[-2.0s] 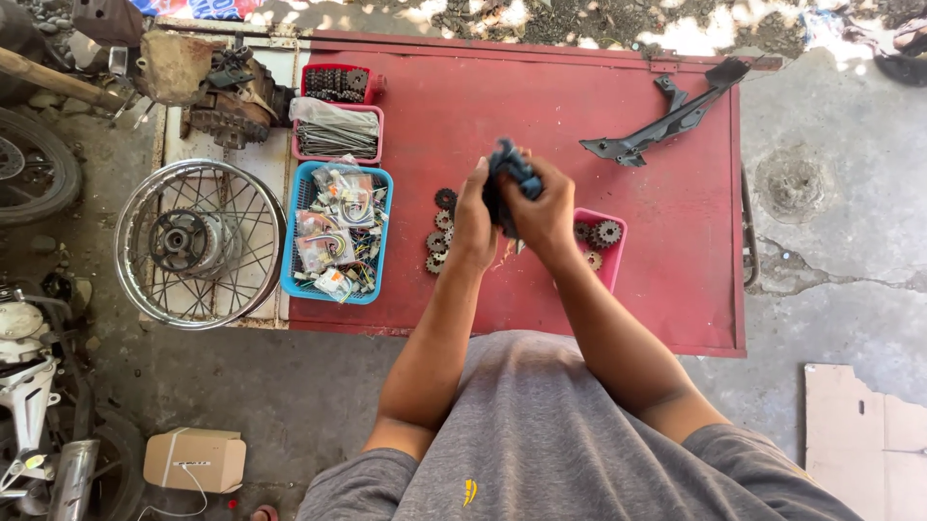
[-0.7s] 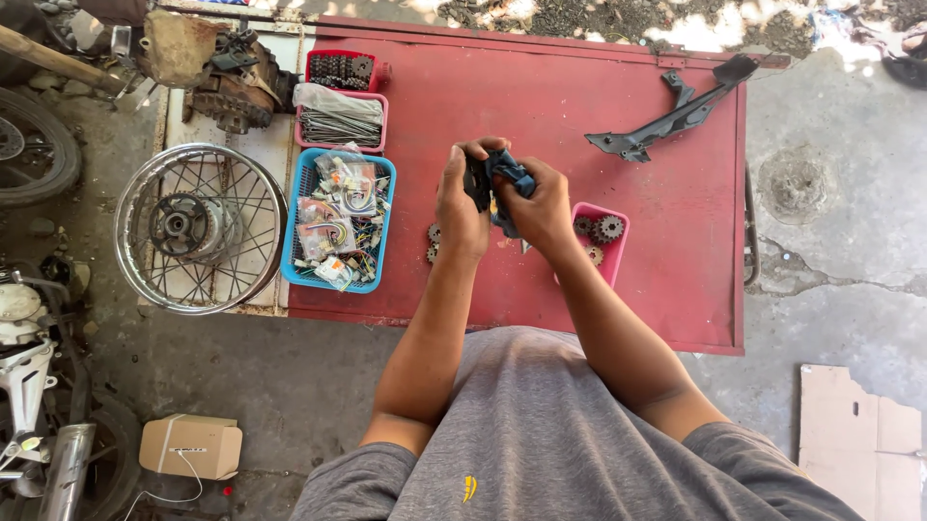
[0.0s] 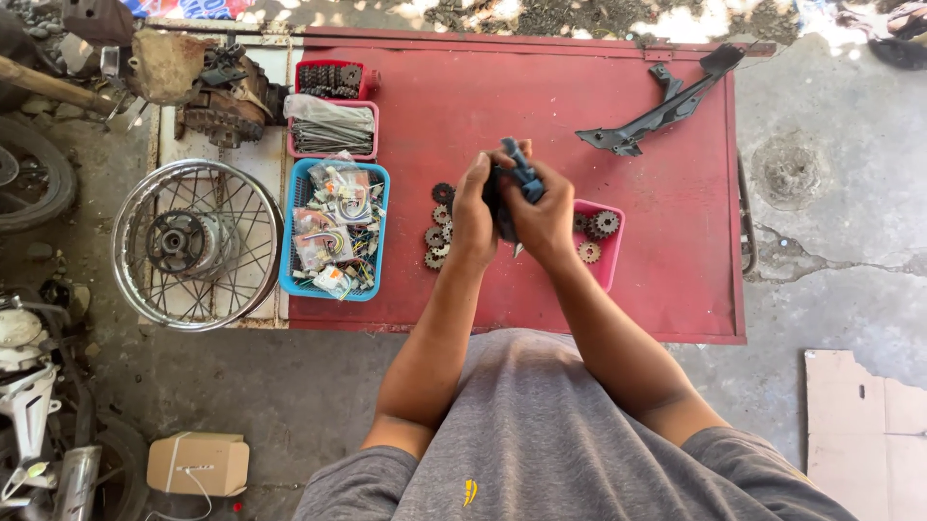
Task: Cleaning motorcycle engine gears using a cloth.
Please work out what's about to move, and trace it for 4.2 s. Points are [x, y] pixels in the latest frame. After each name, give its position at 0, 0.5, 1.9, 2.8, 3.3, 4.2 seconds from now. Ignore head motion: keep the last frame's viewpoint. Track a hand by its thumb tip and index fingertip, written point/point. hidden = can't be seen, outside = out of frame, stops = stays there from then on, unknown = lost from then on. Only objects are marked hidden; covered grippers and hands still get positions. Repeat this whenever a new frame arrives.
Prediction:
blue cloth rag: [519, 179] [523, 172] [549, 231] [613, 253] [617, 230] [608, 228]
black sprocket gear: [492, 188] [502, 197] [546, 178] [609, 211] [618, 196] [609, 204]
left hand: [484, 150]/[519, 160] [491, 155]/[520, 172] [519, 156]/[551, 152] [592, 210]/[590, 200] [606, 202]/[602, 193] [606, 225]/[599, 219]
right hand: [504, 186]/[505, 185] [511, 178]/[520, 174] [555, 189]/[549, 191] [621, 225]/[622, 218] [624, 211]/[627, 202] [608, 223]/[609, 221]

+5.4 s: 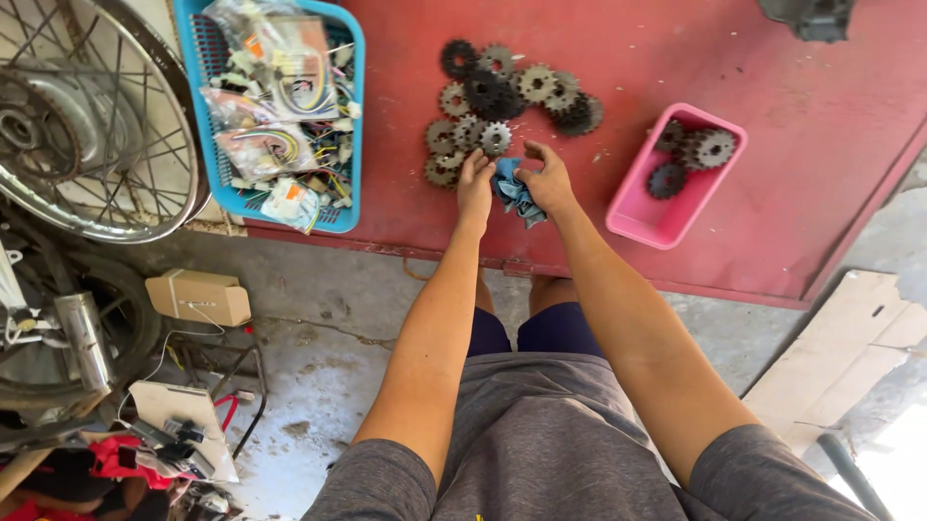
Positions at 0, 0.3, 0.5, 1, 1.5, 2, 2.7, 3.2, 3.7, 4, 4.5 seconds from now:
blue cloth rag: [514, 190] [498, 197] [499, 208] [500, 244] [495, 319] [437, 518] outside outside hidden hidden hidden
silver-grey sprocket gear: [495, 137] [488, 149] [485, 161] [488, 197] [440, 271] [395, 311] [551, 407] [685, 417] [773, 304] hidden hidden
left hand: [493, 162]/[481, 149] [485, 163]/[474, 152] [482, 170]/[472, 162] [482, 176]/[484, 170] [411, 252]/[455, 251] [383, 304]/[458, 276] [521, 517]/[654, 387] unknown
right hand: [515, 172]/[525, 143] [486, 175]/[504, 139] [483, 184]/[498, 156] [488, 215]/[486, 182] [523, 290]/[512, 261] outside/[410, 518] outside unknown

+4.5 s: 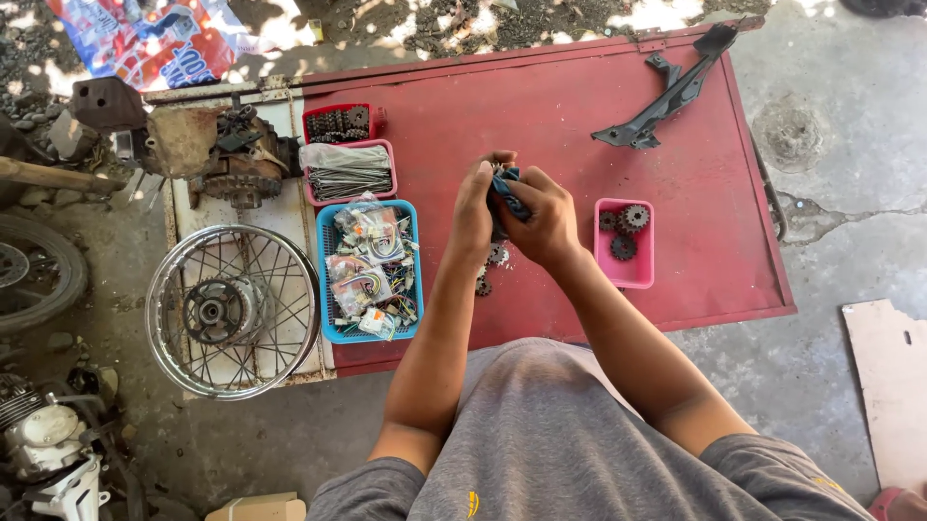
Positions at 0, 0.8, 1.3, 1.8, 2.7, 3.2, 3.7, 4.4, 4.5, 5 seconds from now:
blue cloth rag: [507, 197] [511, 198] [527, 194] [503, 180] [527, 192] [542, 170] [546, 167] [529, 192] [528, 195] [550, 172]
silver-grey sprocket gear: [497, 175] [485, 171] [477, 168] [488, 167] [504, 164] [526, 192] [529, 189] [511, 177] [508, 177] [510, 186]
left hand: [487, 165]/[511, 153] [499, 163]/[524, 161] [450, 158]/[479, 135] [474, 167]/[493, 140] [493, 160]/[507, 134] [515, 170]/[523, 148] [516, 170]/[538, 152] [491, 169]/[513, 155] [485, 168]/[505, 153] [479, 168]/[509, 150]
right hand: [492, 196]/[501, 194] [496, 200]/[504, 198] [554, 157]/[538, 162] [491, 201]/[490, 182] [512, 230]/[515, 198] [524, 183]/[539, 176] [529, 170]/[550, 171] [516, 198]/[529, 194] [510, 201]/[522, 195] [544, 161]/[549, 172]

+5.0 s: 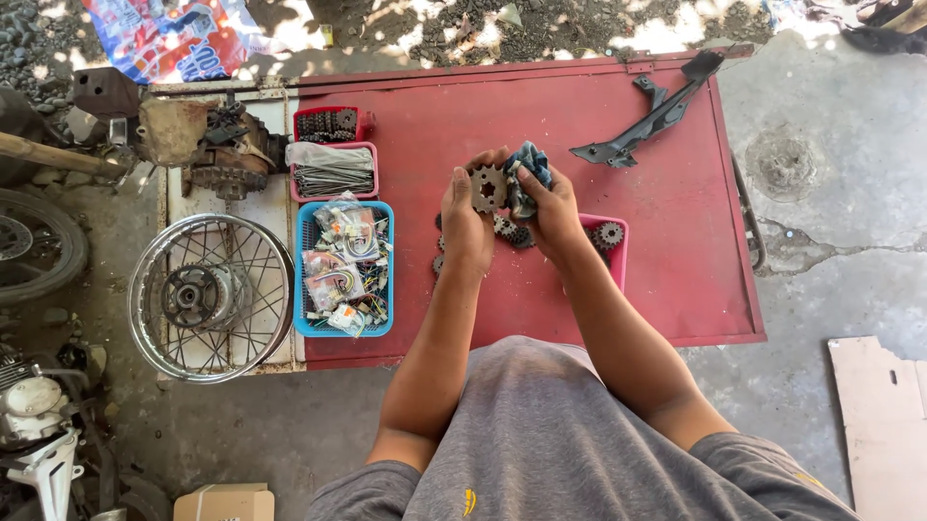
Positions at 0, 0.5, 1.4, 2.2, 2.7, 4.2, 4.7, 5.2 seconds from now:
blue cloth rag: [527, 177] [510, 182] [514, 182] [505, 205] [507, 209] [527, 206] [529, 187] [497, 221]
silver-grey sprocket gear: [487, 188] [496, 203] [496, 208] hidden hidden hidden hidden hidden
left hand: [457, 168]/[487, 153] [475, 181]/[501, 170] [458, 175]/[507, 150] [468, 173]/[498, 183] [467, 170]/[494, 189] [489, 164]/[529, 147] [496, 187]/[525, 177] [463, 176]/[483, 161]
right hand: [521, 166]/[526, 177] [496, 189]/[507, 184] [499, 191]/[512, 187] [487, 211]/[490, 200] [495, 226]/[503, 220] [502, 211]/[516, 211] [510, 193]/[521, 194] [476, 230]/[483, 221]

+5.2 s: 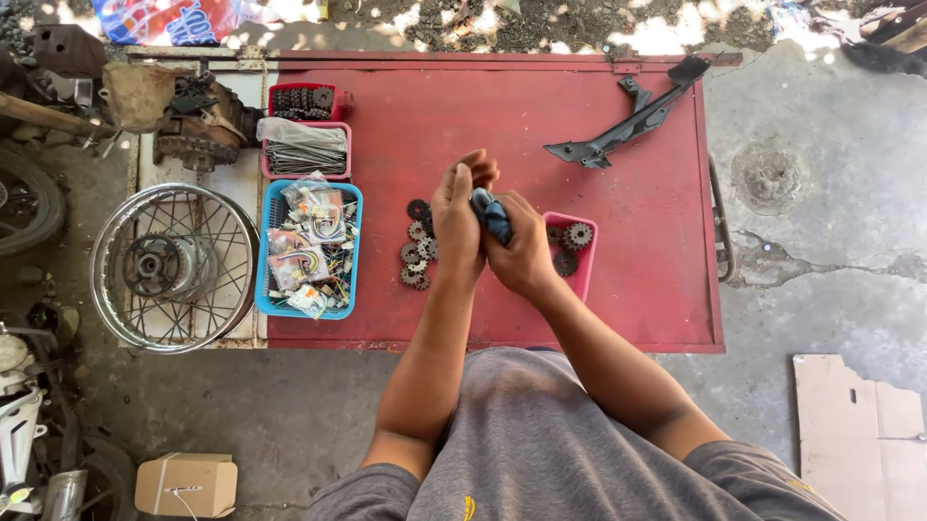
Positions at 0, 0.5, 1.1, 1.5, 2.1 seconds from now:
blue cloth rag: [491, 214] [487, 202] [463, 214] [469, 194] [467, 198]
left hand: [460, 166]/[481, 152] [438, 172]/[468, 153] [432, 174]/[461, 159] [444, 175]/[463, 159] [442, 177]/[469, 164]
right hand: [470, 222]/[477, 213] [466, 206]/[474, 204] [446, 216]/[456, 210] [454, 195]/[464, 192] [451, 201]/[462, 204]

